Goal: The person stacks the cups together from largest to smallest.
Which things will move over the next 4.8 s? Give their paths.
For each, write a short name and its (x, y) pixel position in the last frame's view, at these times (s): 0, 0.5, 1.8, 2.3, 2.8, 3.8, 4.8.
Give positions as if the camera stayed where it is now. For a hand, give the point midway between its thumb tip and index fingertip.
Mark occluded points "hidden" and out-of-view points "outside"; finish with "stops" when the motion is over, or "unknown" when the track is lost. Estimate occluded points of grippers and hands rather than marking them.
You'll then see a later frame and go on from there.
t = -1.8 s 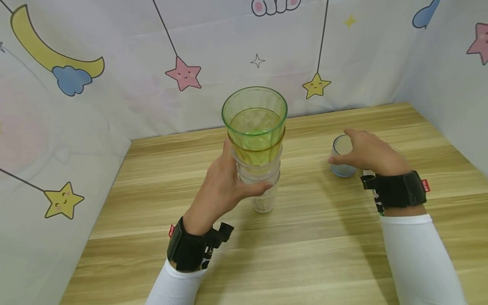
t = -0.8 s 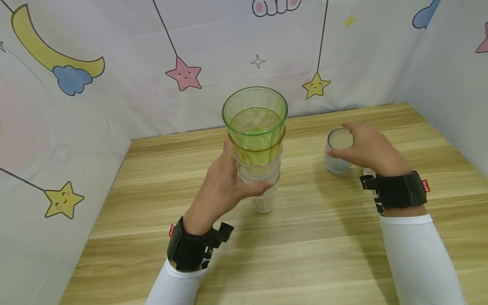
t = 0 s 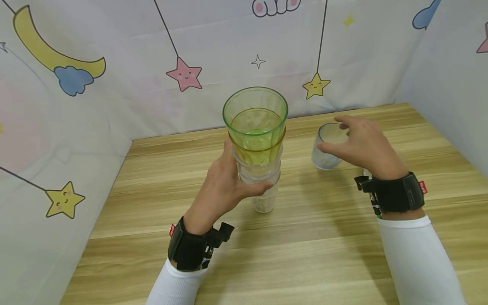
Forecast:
translucent blue cup: (329, 147) (322, 144) (317, 138) (319, 127) (325, 120) (325, 79) (300, 63)
right hand: (320, 132) (314, 130) (311, 127) (320, 115) (328, 107) (344, 67) (327, 51)

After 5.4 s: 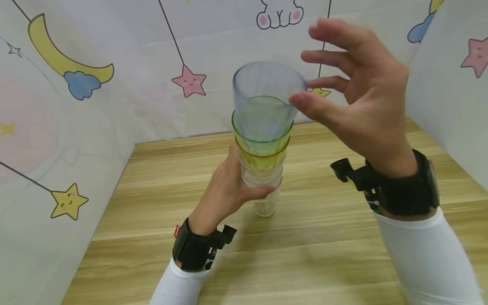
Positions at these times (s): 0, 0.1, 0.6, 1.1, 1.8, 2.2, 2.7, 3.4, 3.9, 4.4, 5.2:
translucent blue cup: (266, 102) (261, 111) stops
right hand: (298, 67) (291, 74) (279, 109) (279, 129) (288, 146) (289, 148) (290, 152) (301, 151) (308, 149) (313, 149) (326, 145)

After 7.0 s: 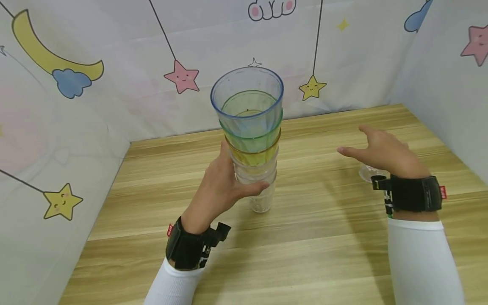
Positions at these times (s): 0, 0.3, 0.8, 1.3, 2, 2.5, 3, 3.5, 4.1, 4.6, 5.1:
small clear cup: (373, 169) (373, 169) (373, 169) (372, 164) (367, 159) (353, 155) (337, 153) (324, 150) (315, 141) (316, 128) (328, 110)
right hand: (344, 137) (348, 142) (351, 148) (359, 153) (354, 146) (340, 141) (325, 139) (312, 138) (304, 129) (312, 116) (330, 98)

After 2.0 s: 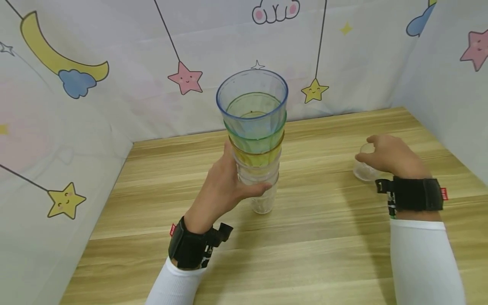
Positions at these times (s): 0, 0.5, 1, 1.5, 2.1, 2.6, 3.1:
small clear cup: (368, 163) (355, 158) (339, 156) (327, 153) (317, 145) (320, 133) (333, 115)
right hand: (356, 149) (342, 144) (327, 142) (314, 141) (307, 132) (315, 119) (332, 103)

